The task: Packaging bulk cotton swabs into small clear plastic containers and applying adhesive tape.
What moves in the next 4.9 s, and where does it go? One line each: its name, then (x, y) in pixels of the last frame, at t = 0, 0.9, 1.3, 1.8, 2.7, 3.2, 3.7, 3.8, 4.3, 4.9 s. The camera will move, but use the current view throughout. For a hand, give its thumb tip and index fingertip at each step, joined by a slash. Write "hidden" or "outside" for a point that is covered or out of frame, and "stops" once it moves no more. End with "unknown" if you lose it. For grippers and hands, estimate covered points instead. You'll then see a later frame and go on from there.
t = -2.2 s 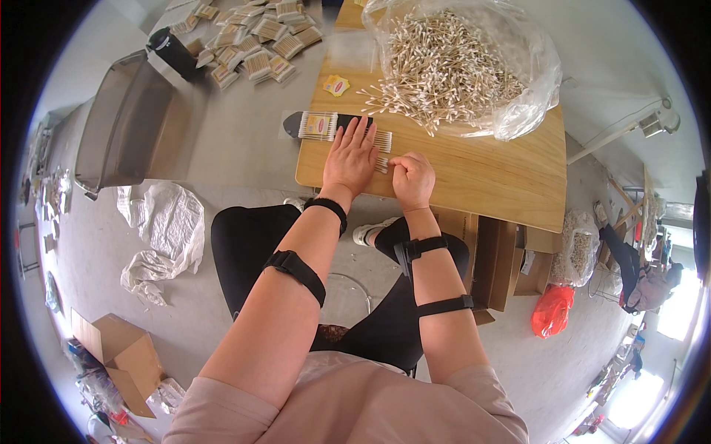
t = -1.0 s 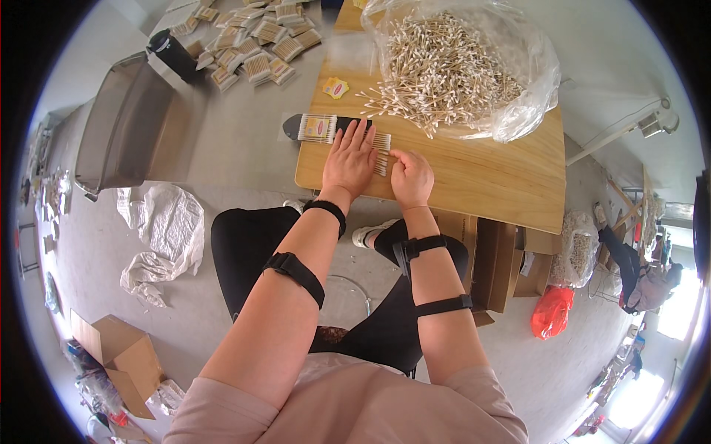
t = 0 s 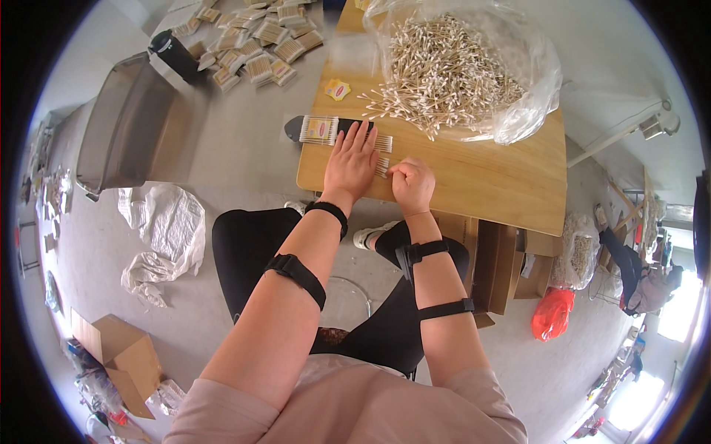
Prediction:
right hand: (398, 170)/(392, 176) (400, 167)/(393, 167) (401, 166)/(393, 162) (401, 164)/(392, 155) (400, 162)/(394, 150) (400, 157)/(393, 141) (390, 147)/(383, 141) (389, 145)/(383, 140) (394, 163)/(401, 139) (380, 173)/(388, 142)

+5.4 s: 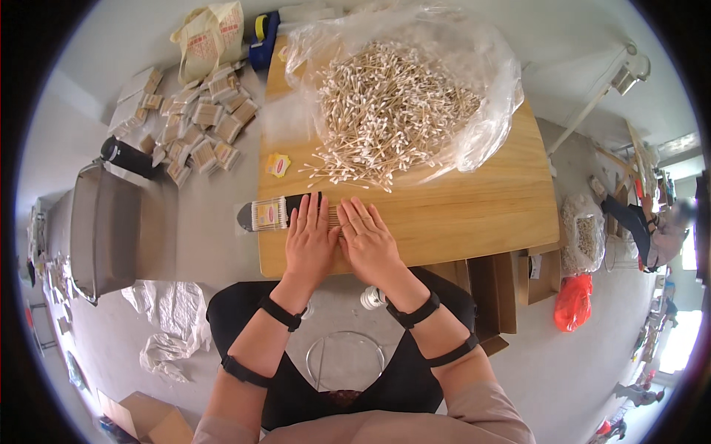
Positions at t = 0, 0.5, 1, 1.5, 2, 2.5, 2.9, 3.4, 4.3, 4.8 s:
right hand: (343, 236)/(342, 208) (350, 229)/(347, 200) (354, 224)/(350, 192) (356, 223)/(349, 194) (358, 224)/(353, 195) (358, 223)/(354, 195) (348, 237)/(349, 198) (339, 232)/(344, 199) stops

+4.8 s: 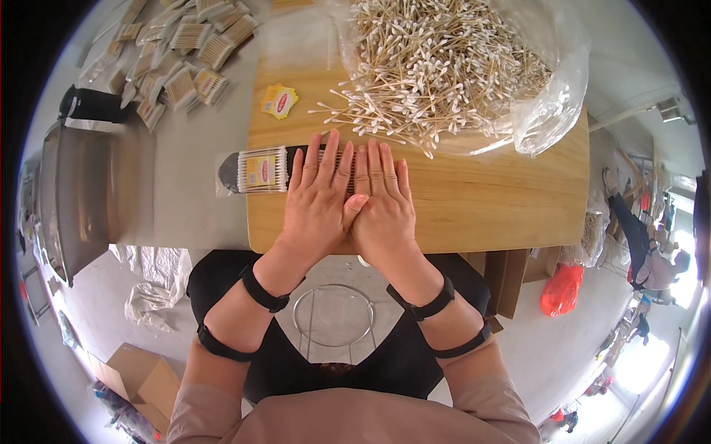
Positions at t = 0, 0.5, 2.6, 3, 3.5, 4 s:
left hand: (369, 196)/(347, 146) (346, 183)/(347, 140) stops
right hand: (354, 194)/(362, 152) (394, 190)/(379, 177) (390, 192)/(374, 193) (393, 191)/(374, 188) (395, 190)/(377, 182) (394, 189)/(374, 178)

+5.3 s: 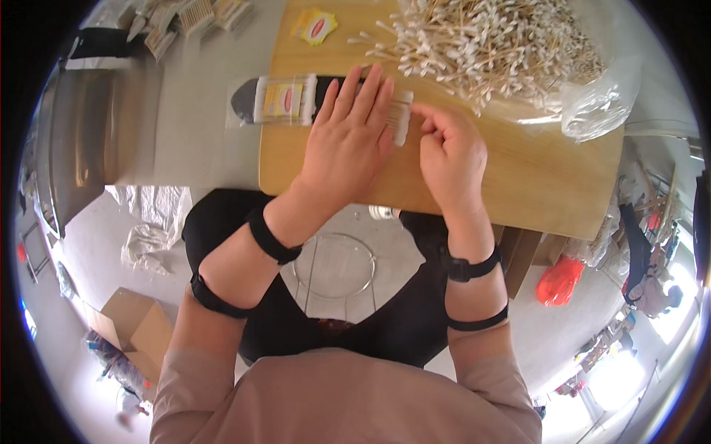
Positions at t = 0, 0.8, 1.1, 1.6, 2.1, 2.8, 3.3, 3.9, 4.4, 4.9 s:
right hand: (432, 133)/(417, 110) (433, 133)/(417, 107) (432, 148)/(413, 140) (427, 150)/(409, 144) (430, 147)/(411, 137) (432, 146)/(413, 132) (432, 144)/(412, 127) (430, 137)/(415, 119) (429, 128)/(416, 114) (438, 122)/(420, 97)

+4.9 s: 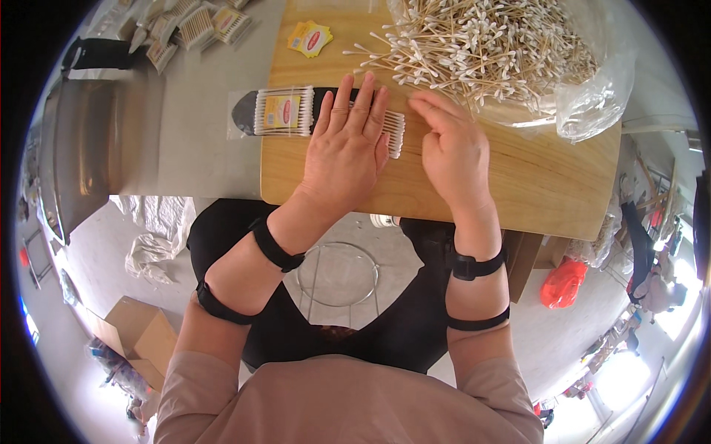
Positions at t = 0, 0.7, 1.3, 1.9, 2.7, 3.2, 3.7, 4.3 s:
single cotton swab: hidden hidden hidden (397, 145) (475, 124) (476, 297) (461, 418) outside
right hand: (434, 129)/(416, 105) (401, 147)/(415, 100) (408, 147)/(410, 145) (420, 148)/(417, 143) (455, 141)/(461, 139) (469, 296)/(475, 287) (487, 420)/(491, 410) (437, 436)/(433, 428)

